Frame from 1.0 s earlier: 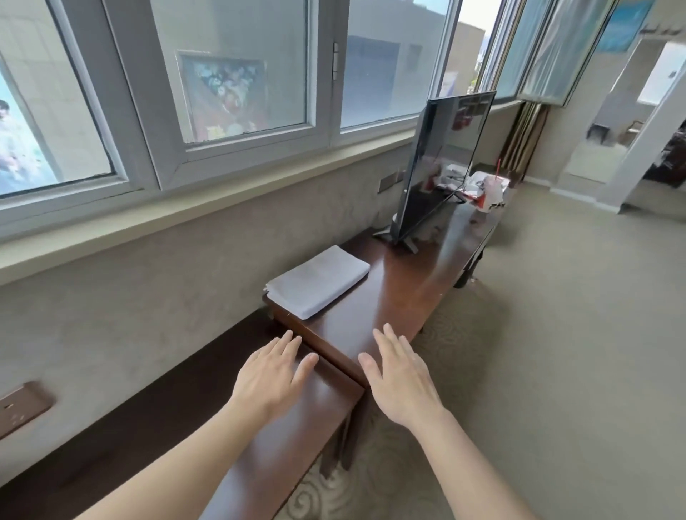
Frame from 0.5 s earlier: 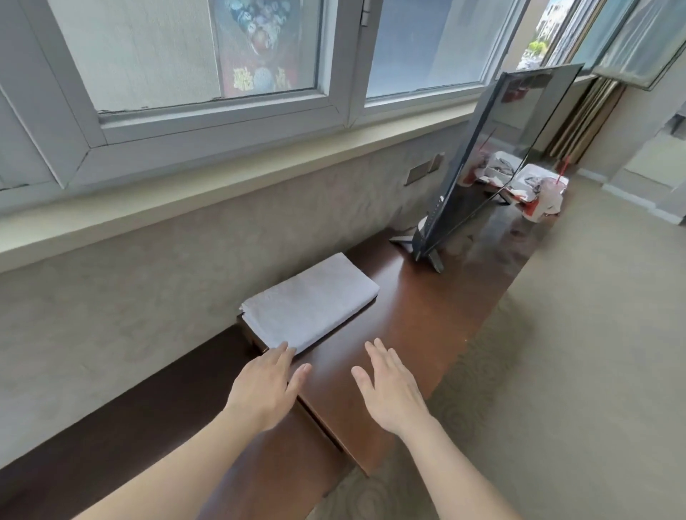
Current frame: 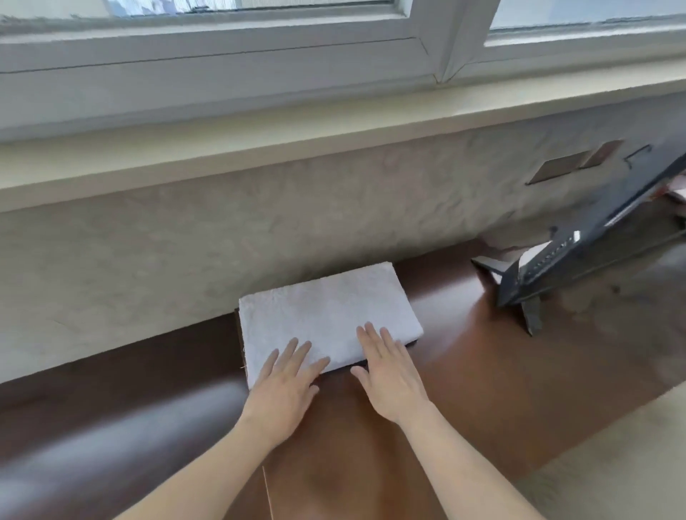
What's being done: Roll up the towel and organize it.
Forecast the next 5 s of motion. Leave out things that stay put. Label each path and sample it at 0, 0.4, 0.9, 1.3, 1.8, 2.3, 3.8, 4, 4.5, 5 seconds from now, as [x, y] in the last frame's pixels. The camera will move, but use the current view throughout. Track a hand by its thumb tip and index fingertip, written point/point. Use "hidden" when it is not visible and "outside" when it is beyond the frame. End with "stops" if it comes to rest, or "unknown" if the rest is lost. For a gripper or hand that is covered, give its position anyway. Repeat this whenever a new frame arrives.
folded white towel: [326, 317] [329, 319] [329, 316] [306, 330] [117, 446] outside outside outside outside outside
left hand: [315, 397]/[320, 364] [342, 370]/[330, 326] [309, 361]/[318, 333] [277, 376]/[287, 346] [54, 516]/[43, 474] outside outside outside outside outside
right hand: [354, 361]/[362, 322] [350, 361]/[346, 315] [352, 349]/[349, 318] [354, 336]/[329, 308] [156, 437]/[128, 418] outside outside outside outside outside

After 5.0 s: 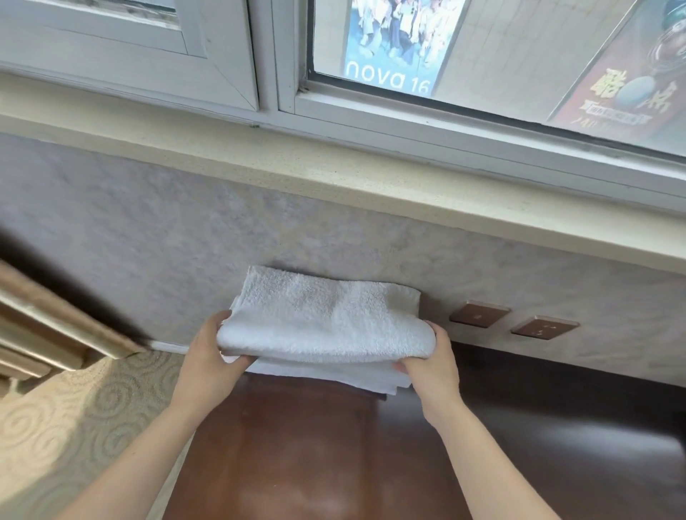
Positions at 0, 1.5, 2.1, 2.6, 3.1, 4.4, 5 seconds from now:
left hand: [259, 352]/[235, 315] [264, 272]/[255, 258] [262, 268]/[253, 265] [301, 314]/[295, 292] [326, 364]/[331, 308] [322, 310]/[318, 278] [316, 309]/[315, 279]
right hand: [399, 355]/[411, 325] [413, 311]/[416, 299] [415, 289]/[426, 305] [359, 340]/[371, 320] [326, 352]/[344, 304] [357, 314]/[367, 285] [368, 321]/[382, 294]

